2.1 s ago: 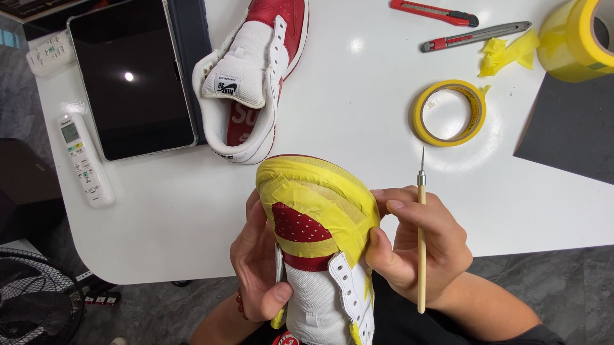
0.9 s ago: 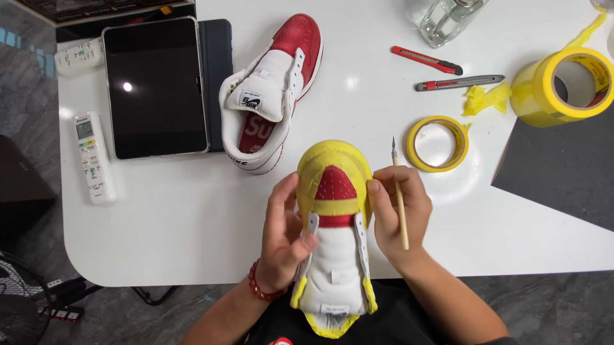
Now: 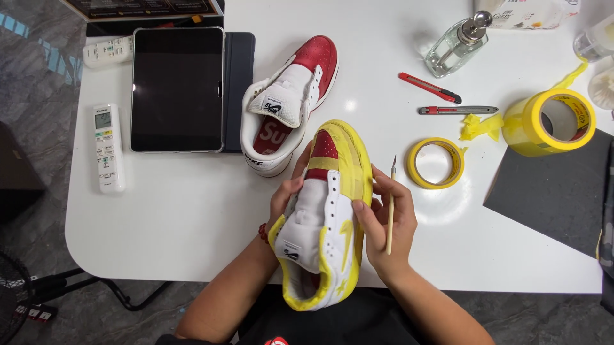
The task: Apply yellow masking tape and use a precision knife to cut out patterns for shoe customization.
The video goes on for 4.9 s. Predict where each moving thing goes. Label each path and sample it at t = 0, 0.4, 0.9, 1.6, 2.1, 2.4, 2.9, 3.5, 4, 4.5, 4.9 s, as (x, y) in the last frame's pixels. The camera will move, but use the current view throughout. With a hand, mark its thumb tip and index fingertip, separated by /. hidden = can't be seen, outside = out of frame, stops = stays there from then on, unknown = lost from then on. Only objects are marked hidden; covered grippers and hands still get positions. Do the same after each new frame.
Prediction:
sneaker masked with yellow tape: (323, 217) (353, 213) (364, 212) (360, 232) (370, 182) (367, 180) (391, 184) (399, 199) (402, 189) (407, 191) (397, 189)
precision knife with wooden handle: (391, 206) (402, 198) (408, 193) (417, 206) (451, 258) (446, 239) (464, 190) (453, 197) (462, 196) (462, 199) (456, 205)
left hand: (299, 177)/(323, 143) (326, 199)/(331, 140) (346, 205)/(343, 148) (335, 202)/(336, 142) (366, 210)/(296, 140) (355, 216)/(289, 149) (367, 197)/(311, 146) (237, 42)/(224, 29) (224, 33)/(223, 23) (226, 18)/outside (359, 197)/(341, 151)
right hand: (359, 202)/(376, 179) (381, 184)/(384, 177) (386, 181)/(386, 176) (420, 192)/(398, 181) (431, 238)/(438, 223) (413, 216)/(427, 204) (442, 167)/(457, 155) (427, 175)/(440, 173) (435, 174)/(447, 173) (436, 177)/(447, 174) (429, 181)/(442, 175)

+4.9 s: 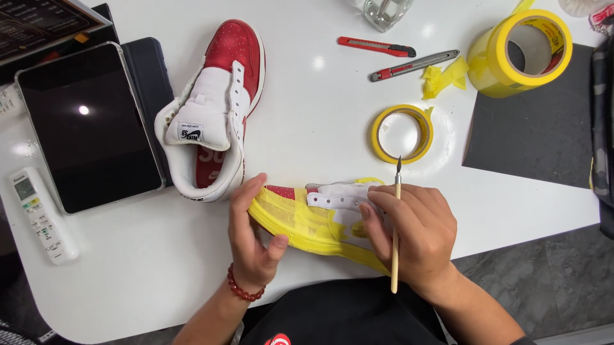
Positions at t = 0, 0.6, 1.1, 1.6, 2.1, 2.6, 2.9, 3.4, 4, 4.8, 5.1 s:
sneaker masked with yellow tape: (331, 218) (326, 199) (326, 197) (332, 191) stops
precision knife with wooden handle: (396, 225) (436, 269) (405, 262) (385, 246) (373, 243) (370, 241) (370, 242) (367, 244) stops
left hand: (294, 237)/(264, 187) (296, 238)/(241, 194) (298, 253)/(241, 203) (306, 250)/(247, 200) (304, 244)/(246, 199) (300, 250)/(243, 201) (300, 251)/(245, 200) (300, 247)/(243, 201) (302, 250)/(241, 204) stops
right hand: (365, 200)/(375, 194) (435, 260)/(430, 239) (383, 246)/(387, 241) (365, 234)/(376, 225) (363, 232)/(368, 232) (361, 228)/(364, 234) (360, 223)/(361, 226) (356, 229)/(359, 226) stops

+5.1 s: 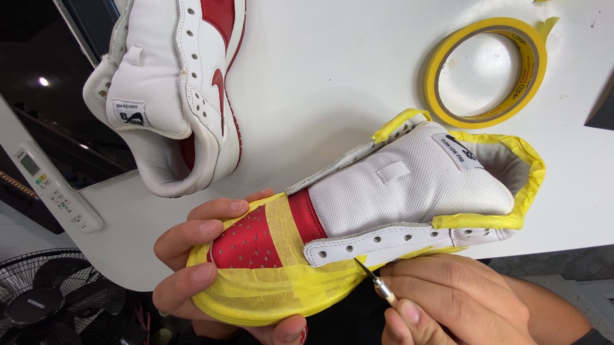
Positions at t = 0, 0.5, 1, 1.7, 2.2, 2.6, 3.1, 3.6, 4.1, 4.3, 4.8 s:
sneaker masked with yellow tape: (355, 224) (356, 223) (355, 223) (347, 234) (347, 239) (349, 241) (348, 239) stops
precision knife with wooden handle: (405, 314) (405, 314) (405, 315) (409, 321) (407, 322) (405, 325) stops
left hand: (303, 322)/(204, 267) (301, 315)/(203, 264) (297, 316)/(202, 263) (284, 318)/(185, 252) (294, 325)/(199, 258) (298, 333)/(197, 262) (297, 322)/(200, 259) (291, 318)/(194, 255) (291, 319)/(196, 257) (289, 319)/(194, 255) (288, 316)/(193, 251)
right hand: (389, 286)/(395, 277) (387, 286)/(393, 282) (388, 281)/(394, 278) (398, 292)/(404, 285) (394, 286)/(400, 287) (392, 287)/(398, 288) (388, 291)/(396, 288) stops

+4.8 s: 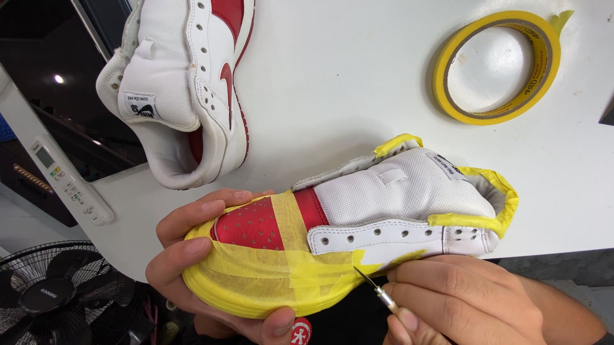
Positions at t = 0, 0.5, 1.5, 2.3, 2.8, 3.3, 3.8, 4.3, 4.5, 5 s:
precision knife with wooden handle: (408, 320) (406, 318) (425, 321) (408, 318) stops
right hand: (395, 284)/(395, 282) (390, 281)/(397, 278) (404, 336)/(419, 313) (383, 301)/(409, 303) (382, 296)/(410, 304) (387, 287)/(416, 302) (382, 299)/(410, 303) (383, 301)/(407, 304) (380, 302)/(404, 307) (385, 299)/(413, 305)

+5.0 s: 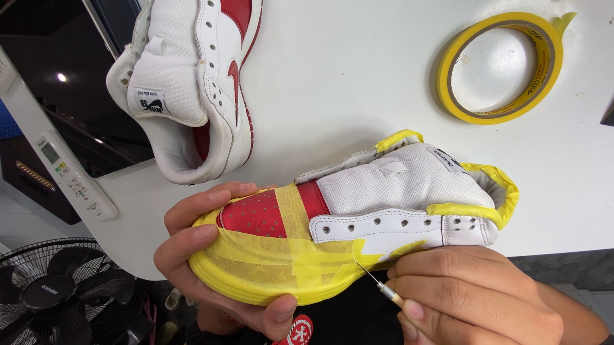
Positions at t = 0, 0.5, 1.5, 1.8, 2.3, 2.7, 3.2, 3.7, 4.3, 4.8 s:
left hand: (292, 292)/(209, 228) (290, 289)/(210, 227) (287, 290)/(206, 224) (286, 287)/(204, 219) (286, 281)/(203, 216) (285, 280)/(203, 216) (286, 285)/(202, 220) (283, 285)/(200, 218) (284, 282)/(202, 217) (284, 279)/(202, 217)
right hand: (388, 291)/(416, 296) (386, 290)/(415, 298) (386, 290)/(416, 295) (386, 292)/(412, 294) (384, 278)/(411, 283) (384, 283)/(408, 288) (382, 288)/(412, 294) (380, 291)/(410, 291) (389, 290)/(411, 291) (386, 288)/(401, 286)

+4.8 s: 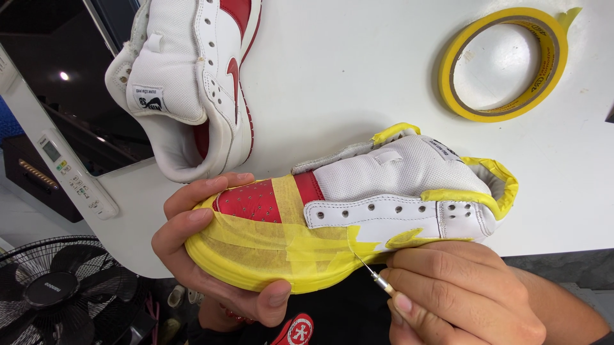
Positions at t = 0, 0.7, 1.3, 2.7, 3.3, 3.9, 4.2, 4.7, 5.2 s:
precision knife with wooden handle: (407, 306) (415, 307) (413, 304) (416, 295) (418, 295) (422, 297) (431, 300) (427, 297) (422, 296)
left hand: (282, 276)/(203, 214) (279, 282)/(171, 204) (282, 273)/(196, 200) (291, 281)/(172, 170) (290, 261)/(191, 171) stops
right hand: (384, 287)/(399, 286) (387, 290)/(412, 290) (389, 283)/(409, 284) (390, 284)/(414, 279) (391, 281)/(414, 280) (394, 286)/(420, 282) (405, 286)/(426, 285) (397, 286)/(422, 282) (400, 279)/(422, 283)

